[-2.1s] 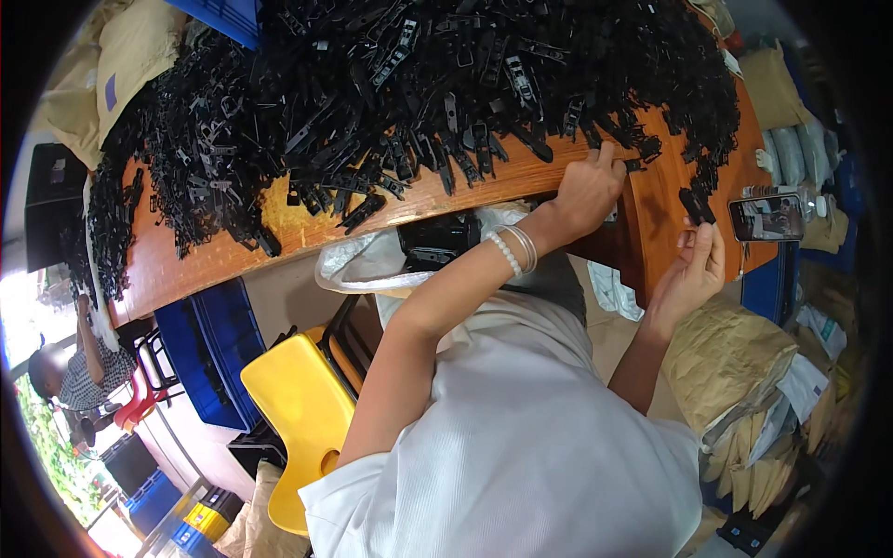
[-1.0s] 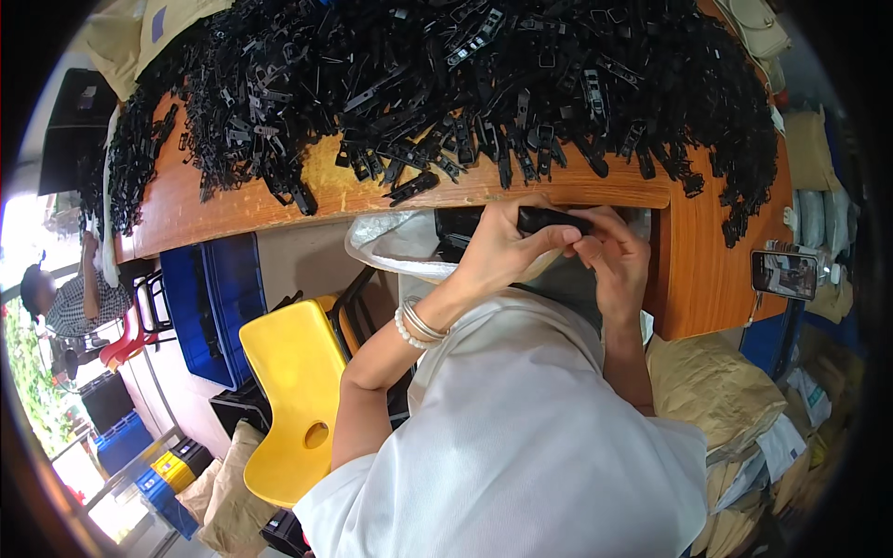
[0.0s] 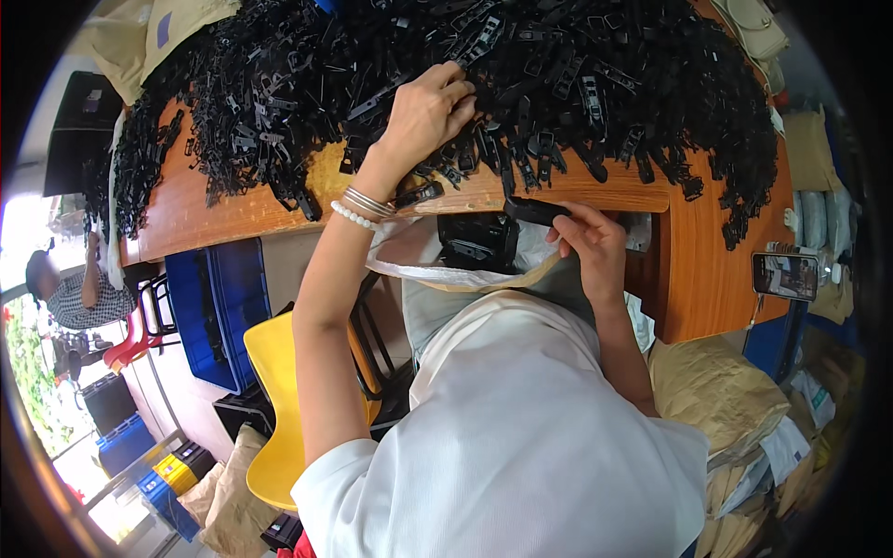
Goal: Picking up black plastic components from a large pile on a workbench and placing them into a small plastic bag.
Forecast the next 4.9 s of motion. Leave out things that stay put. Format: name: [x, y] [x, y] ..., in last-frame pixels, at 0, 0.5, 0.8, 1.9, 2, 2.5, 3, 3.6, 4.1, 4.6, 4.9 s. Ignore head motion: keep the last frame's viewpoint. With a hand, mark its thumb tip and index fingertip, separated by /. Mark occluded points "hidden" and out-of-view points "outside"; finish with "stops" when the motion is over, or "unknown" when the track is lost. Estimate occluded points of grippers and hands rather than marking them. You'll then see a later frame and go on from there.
black plastic clip half: [536, 211] [544, 194] [545, 196] [515, 234] [514, 240] hidden hidden hidden hidden hidden hidden
black plastic clip half: hidden [515, 113] [492, 109] [517, 221] [516, 227] hidden hidden hidden hidden hidden hidden
left hand: [470, 98]/[468, 88] [502, 115]/[492, 105] [477, 110]/[480, 102] [504, 258]/[505, 218] [501, 260]/[505, 221] [322, 156]/[321, 146] [330, 133]/[320, 137] [351, 140]/[337, 118] [406, 152]/[395, 127] [434, 164]/[430, 138] [437, 174]/[433, 148]
right hand: [558, 219]/[552, 204] [564, 203]/[558, 186] [566, 207]/[561, 187] [533, 231]/[528, 202] [530, 234]/[523, 206] [533, 248]/[520, 233] [553, 239]/[542, 227] [693, 186]/[707, 180] [728, 198]/[726, 204] [709, 210]/[714, 206] [715, 205]/[716, 203]

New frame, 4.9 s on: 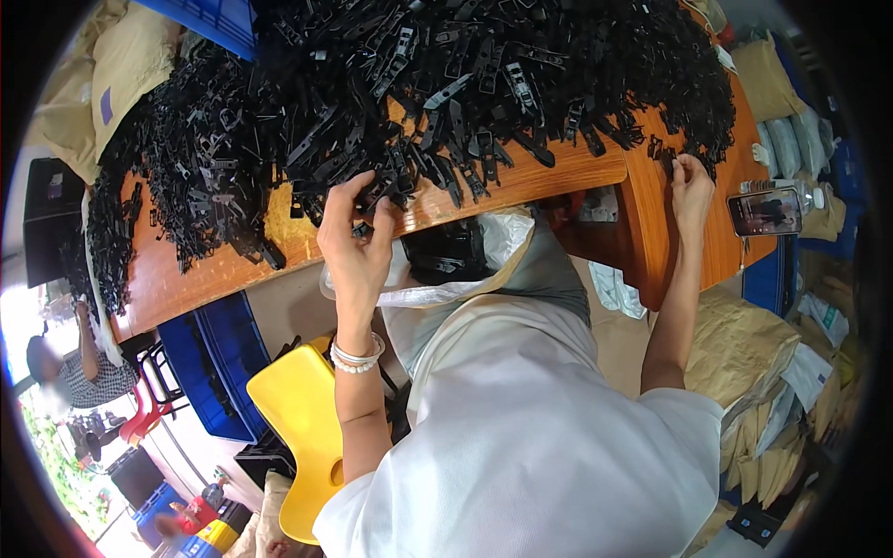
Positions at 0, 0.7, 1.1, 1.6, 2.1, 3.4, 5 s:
small black spring clip: [667, 167] [667, 168] [658, 175] [659, 173] [644, 183] hidden hidden
black plastic clip half: hidden hidden hidden hidden hidden [551, 181] [484, 220]
left hand: [381, 200]/[372, 176] [658, 205]/[668, 164] [658, 194]/[666, 157] [654, 193]/[660, 167] [644, 194]/[641, 170] [427, 183]/[427, 173] [422, 199]/[451, 229]
right hand: [678, 160]/[679, 157] [675, 166]/[672, 159] [668, 165]/[664, 162] [667, 166]/[662, 167] [680, 171]/[677, 167] [568, 192]/[558, 187] [499, 220]/[496, 221]

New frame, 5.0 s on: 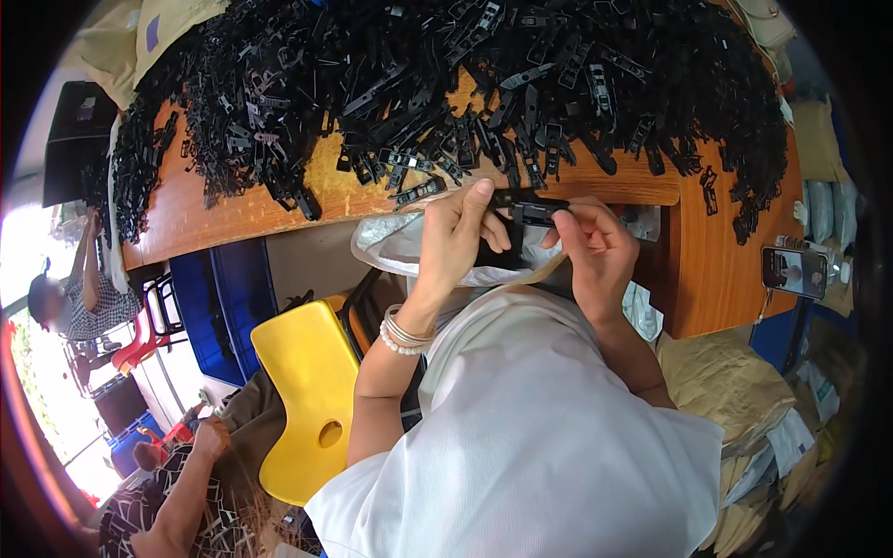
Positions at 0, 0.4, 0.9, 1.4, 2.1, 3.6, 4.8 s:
black plastic clip half: [540, 212] [535, 209] [506, 211] [523, 224] [513, 209] hidden hidden
left hand: [483, 177]/[503, 214] [511, 194]/[521, 216] [529, 223]/[519, 226] [434, 20]/[425, 19] [460, 146]/[463, 114] [403, 179]/[406, 171] [489, 145]/[482, 138]
right hand: [555, 216]/[552, 216] [550, 219]/[551, 219] [536, 226]/[535, 202] [553, 227]/[546, 212] [547, 212]/[539, 191] [536, 245]/[529, 236] [710, 197]/[720, 191]

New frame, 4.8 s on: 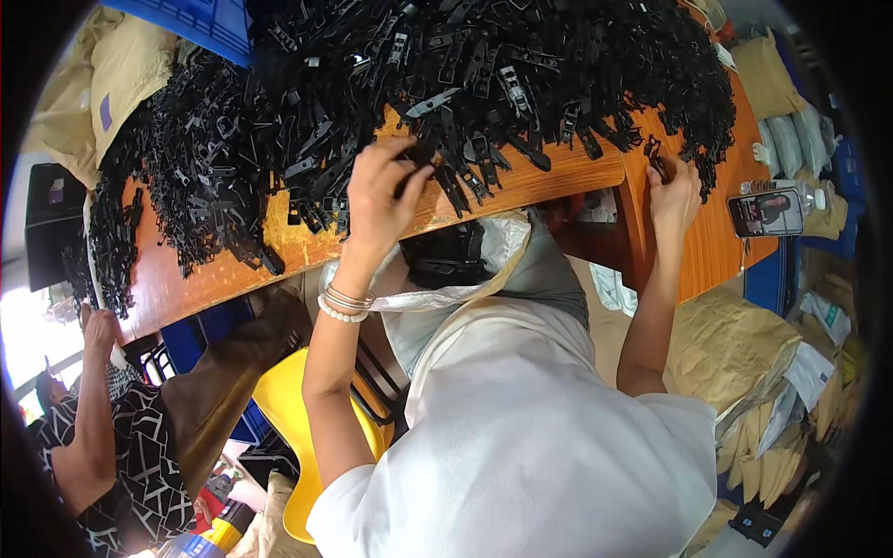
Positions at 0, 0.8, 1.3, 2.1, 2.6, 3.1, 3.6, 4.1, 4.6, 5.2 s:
black plastic clip half: hidden [458, 221] [517, 205] [452, 202] [448, 218] [502, 202] [502, 207] [482, 201] [453, 198] [455, 223]
black plastic clip half: hidden hidden hidden hidden hidden hidden hidden [357, 96] [408, 184] [447, 196]
left hand: [422, 171]/[412, 167] [476, 240]/[453, 173] [426, 195]/[413, 190] [403, 192]/[428, 220] [469, 222]/[464, 223] [352, 68]/[353, 61] [364, 72]/[358, 67] [346, 106]/[351, 105] [423, 199]/[419, 161] [449, 240]/[438, 189]
right hand: [660, 164]/[669, 156] [495, 229]/[482, 215] [532, 217]/[527, 200] [474, 208]/[476, 198] [476, 228]/[473, 197] [528, 209]/[519, 190] [527, 215]/[519, 196] [506, 209]/[499, 186] [484, 206]/[471, 178] [481, 216]/[467, 179]

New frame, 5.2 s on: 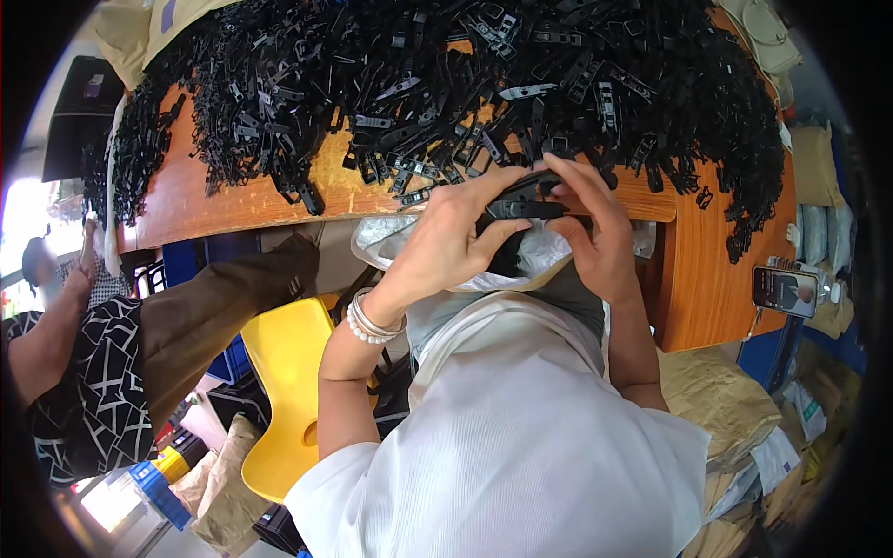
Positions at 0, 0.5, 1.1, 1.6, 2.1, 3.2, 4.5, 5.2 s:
black plastic clip half: [527, 211] [526, 220] [536, 217] [527, 233] hidden hidden hidden hidden
black plastic clip half: [527, 183] [532, 200] hidden hidden hidden hidden hidden hidden
black plastic clip half: hidden hidden hidden hidden hidden [539, 215] [526, 194] [561, 204]
left hand: [518, 225]/[520, 174] [524, 236]/[527, 187] [524, 235]/[530, 189] [512, 237]/[520, 204] [482, 138]/[483, 128] [545, 234]/[543, 195] [527, 201]/[527, 186] [551, 191]/[548, 195]
right hand: [553, 212]/[553, 172] [553, 215]/[552, 182] [551, 219]/[549, 185] [547, 241]/[543, 222] [603, 228]/[591, 220] [562, 232]/[559, 217] [551, 211]/[554, 204] [571, 214]/[565, 192]

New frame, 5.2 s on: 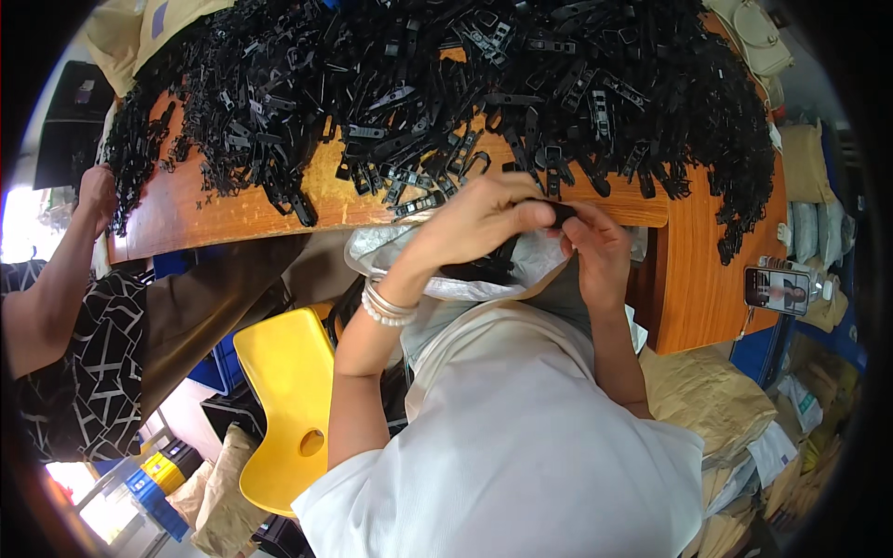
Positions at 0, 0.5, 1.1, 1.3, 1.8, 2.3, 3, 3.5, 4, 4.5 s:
black plastic clip half: [554, 213] [547, 232] [541, 231] [532, 231] [509, 232] [530, 218] [520, 250] [532, 242] [523, 251] hidden
black plastic clip half: hidden hidden hidden hidden [441, 48] [413, 73] [502, 203] [520, 223] [525, 237] hidden
left hand: [545, 202]/[542, 205] [413, 28]/[411, 21] [446, 44]/[442, 42] [445, 43]/[443, 34] [429, 53]/[423, 38] [427, 83]/[426, 67] [494, 192]/[511, 201] [518, 260]/[519, 218] [512, 274]/[513, 235] [472, 192]/[469, 188]
right hand: [564, 223]/[558, 201] [567, 237]/[559, 226] [561, 236]/[555, 224] unknown

